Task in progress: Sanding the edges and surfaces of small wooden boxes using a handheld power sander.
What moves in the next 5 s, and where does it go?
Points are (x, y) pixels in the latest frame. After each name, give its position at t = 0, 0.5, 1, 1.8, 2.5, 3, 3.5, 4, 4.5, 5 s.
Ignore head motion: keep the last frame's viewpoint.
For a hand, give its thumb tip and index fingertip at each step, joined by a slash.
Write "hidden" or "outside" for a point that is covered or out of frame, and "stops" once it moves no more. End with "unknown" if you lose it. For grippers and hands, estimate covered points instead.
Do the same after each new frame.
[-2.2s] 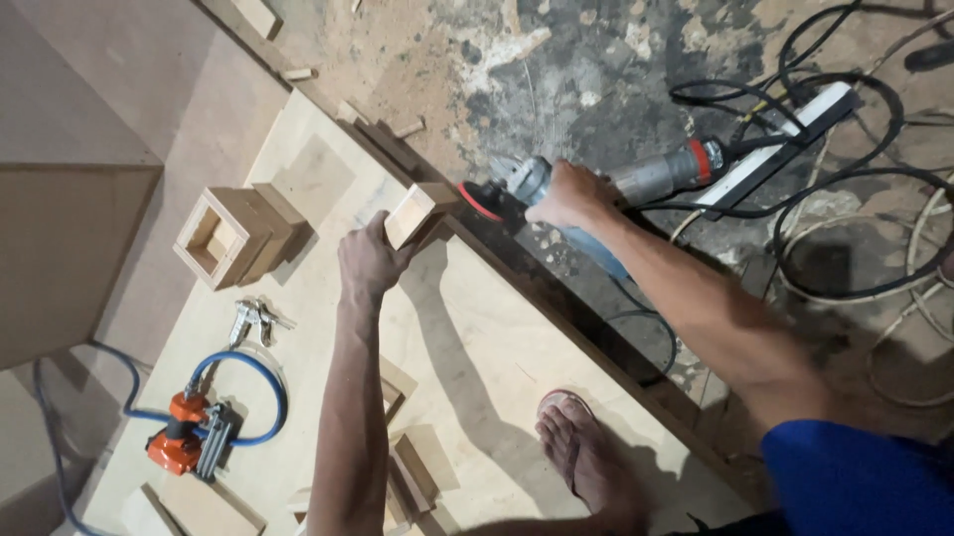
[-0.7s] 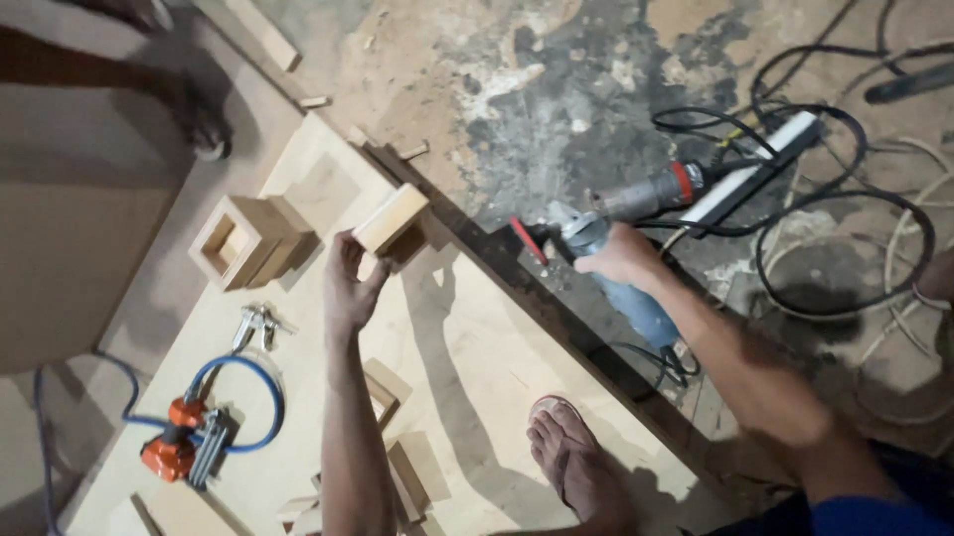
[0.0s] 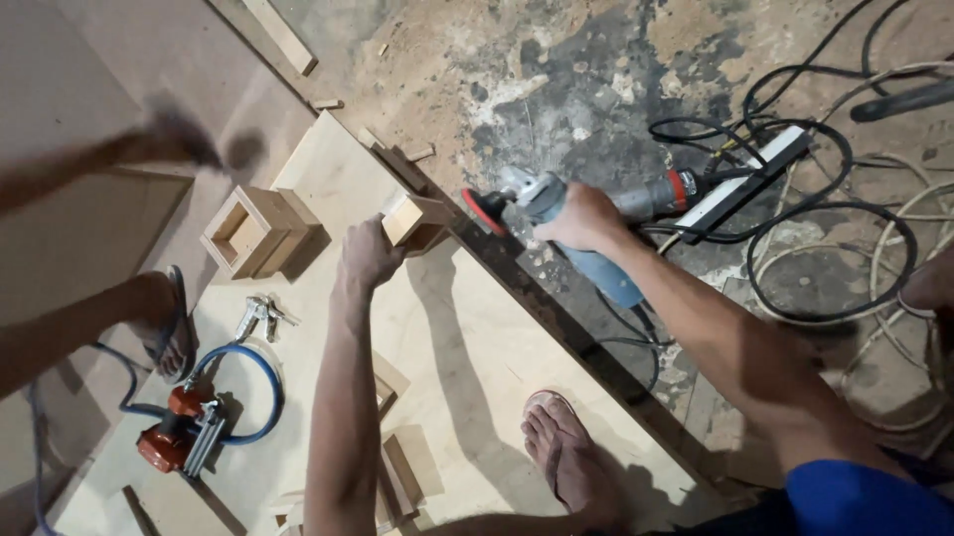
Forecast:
blue angle grinder with red sanding disc: (559, 219) (509, 201) (510, 199) (515, 207) (561, 230) (517, 213) (516, 215) (516, 213) (502, 203) (563, 239)
small plywood box: (416, 222) (414, 222) (412, 219) (413, 226) (413, 229) (409, 233) (411, 232) (412, 233) (408, 230) (401, 236)
right hand: (520, 237)/(556, 204) (484, 225)/(516, 187) (484, 227)/(517, 192) (486, 226)/(521, 188) (537, 243)/(569, 219) (491, 232)/(519, 203) (495, 237)/(523, 208) (491, 234)/(521, 206) (475, 223)/(505, 190) (533, 248)/(562, 225)

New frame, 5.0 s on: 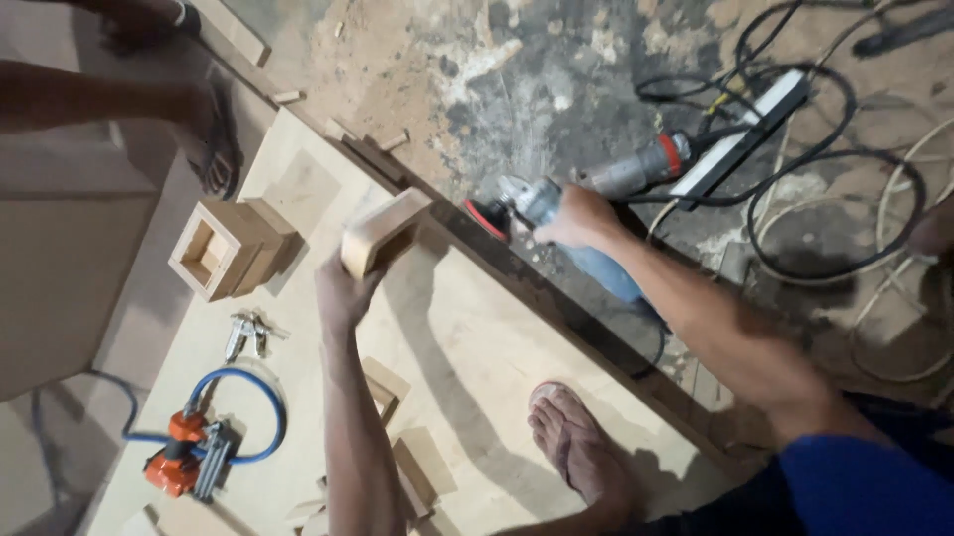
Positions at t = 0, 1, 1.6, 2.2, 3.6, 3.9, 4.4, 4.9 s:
blue angle grinder with red sanding disc: (558, 220) (511, 189) (500, 195) (507, 192) stops
small plywood box: (385, 234) (403, 224) (405, 222) (403, 223) (401, 234) stops
left hand: (389, 263)/(362, 244) (406, 261)/(383, 255) (410, 254)/(383, 245) (407, 254)/(379, 246) (404, 261)/(380, 257) stops
right hand: (527, 234)/(555, 205) (484, 224)/(514, 179) (466, 226)/(496, 176) (472, 222)/(504, 173) (492, 220)/(518, 180) (486, 217)/(510, 180) (485, 215)/(508, 181) (490, 221)/(511, 188)

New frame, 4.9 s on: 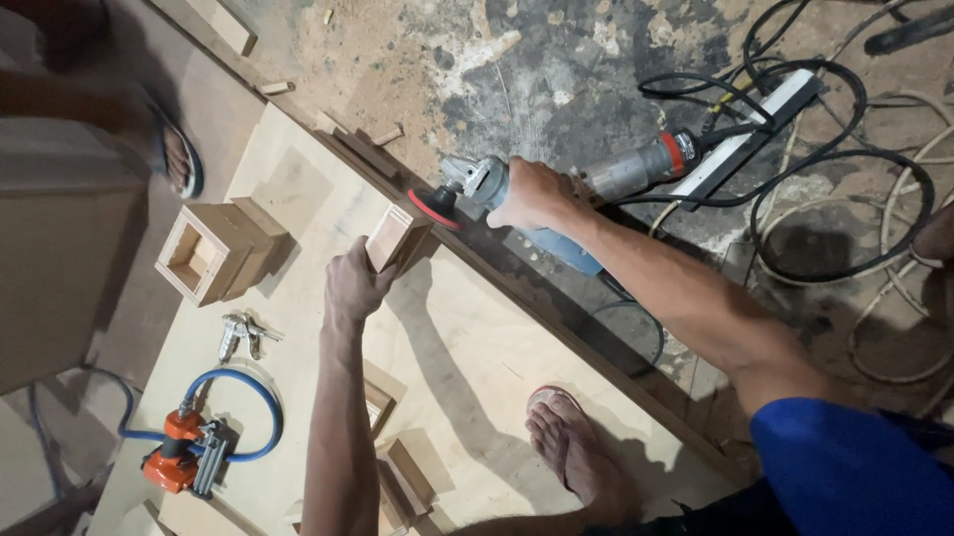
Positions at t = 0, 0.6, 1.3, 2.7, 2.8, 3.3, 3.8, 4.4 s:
right hand: (484, 225)/(505, 188) (480, 230)/(502, 193) (482, 226)/(506, 186) (488, 224)/(509, 188) (484, 222)/(504, 188) (487, 220)/(504, 182) (476, 217)/(495, 177) (503, 221)/(526, 184)

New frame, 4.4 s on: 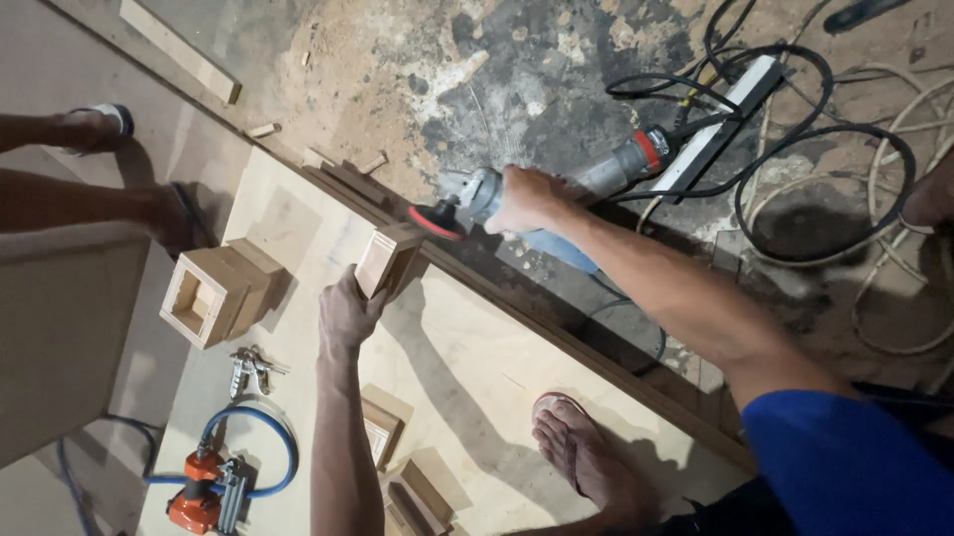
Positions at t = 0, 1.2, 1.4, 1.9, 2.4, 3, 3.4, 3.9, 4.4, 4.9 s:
blue angle grinder with red sanding disc: (501, 204) (474, 208) (479, 212) (474, 212) (485, 210) (494, 206) (494, 207) (480, 205) (475, 204) (497, 203)
right hand: (484, 235)/(504, 196) (451, 239)/(473, 194) (461, 242)/(481, 201) (457, 240)/(474, 199) (469, 240)/(486, 198) (478, 237)/(498, 198) (473, 232)/(497, 194) (461, 240)/(484, 187) (456, 235)/(473, 188) (487, 226)/(503, 177)

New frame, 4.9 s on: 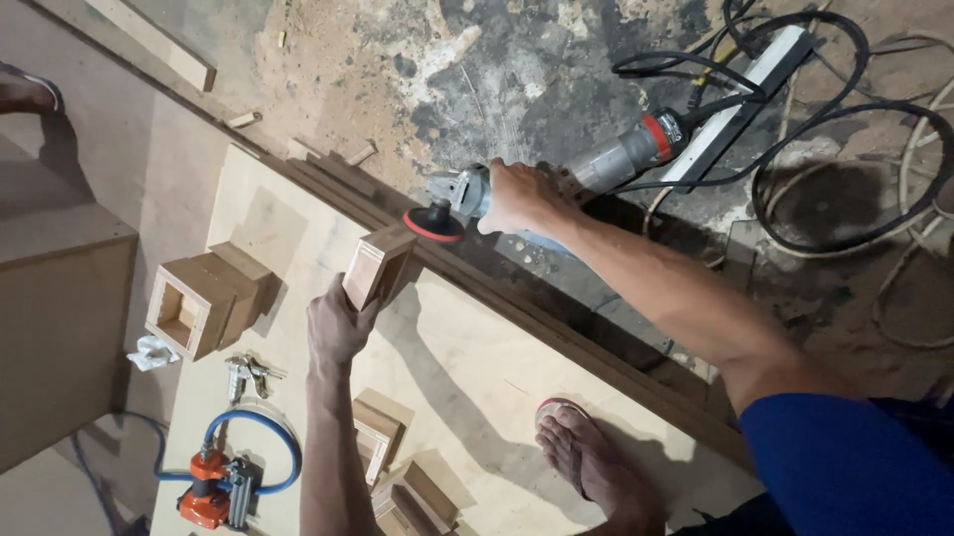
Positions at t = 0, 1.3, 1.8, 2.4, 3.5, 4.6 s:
blue angle grinder with red sanding disc: (492, 201) (475, 204) (573, 226) (589, 261) (499, 217) (486, 214)
small plywood box: (376, 268) (373, 274) (365, 344) (373, 470) (362, 259) (360, 262)
left hand: (379, 301)/(353, 298) (380, 303)/(353, 298) (396, 358)/(360, 332) (381, 477)/(342, 448) (364, 291)/(341, 285) (364, 297)/(342, 295)
right hand: (482, 228)/(499, 171) (463, 233)/(476, 185) (531, 254)/(563, 207) (560, 286)/(574, 262) (462, 251)/(496, 197) (462, 248)/(492, 203)

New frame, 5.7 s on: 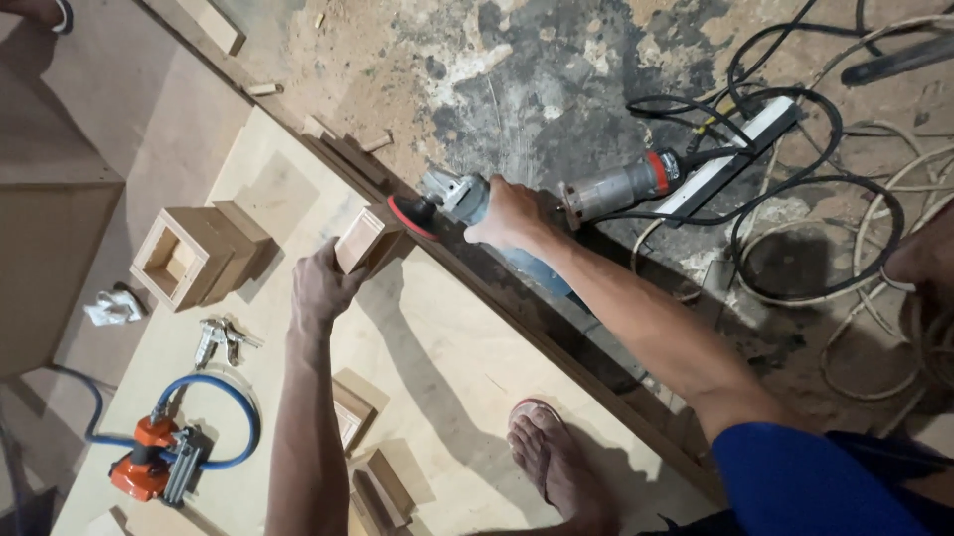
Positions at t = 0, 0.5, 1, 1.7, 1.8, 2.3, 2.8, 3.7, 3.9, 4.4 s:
blue angle grinder with red sanding disc: (487, 213) (477, 212) (498, 216) (529, 235) (563, 244) (575, 270) (569, 268) (609, 268) (605, 271) (569, 255)
small plywood box: (367, 240) (365, 240) (369, 243) (371, 253) (367, 286) (321, 489) (300, 432) (381, 353) (380, 348) (377, 252)
left hand: (366, 270)/(346, 262) (366, 269)/(347, 260) (363, 270)/(344, 262) (373, 280)/(348, 259) (381, 311)/(339, 272) (326, 496)/(297, 463) (308, 441)/(283, 433) (402, 378)/(352, 341) (400, 374)/(349, 333) (390, 276)/(354, 264)
right hand: (462, 237)/(490, 198) (450, 240)/(479, 193) (473, 236)/(500, 203) (495, 250)/(529, 213) (519, 259)/(553, 222) (535, 289)/(563, 245) (536, 288)/(559, 252) (579, 280)/(597, 253) (577, 280)/(593, 255) (528, 269)/(557, 232)

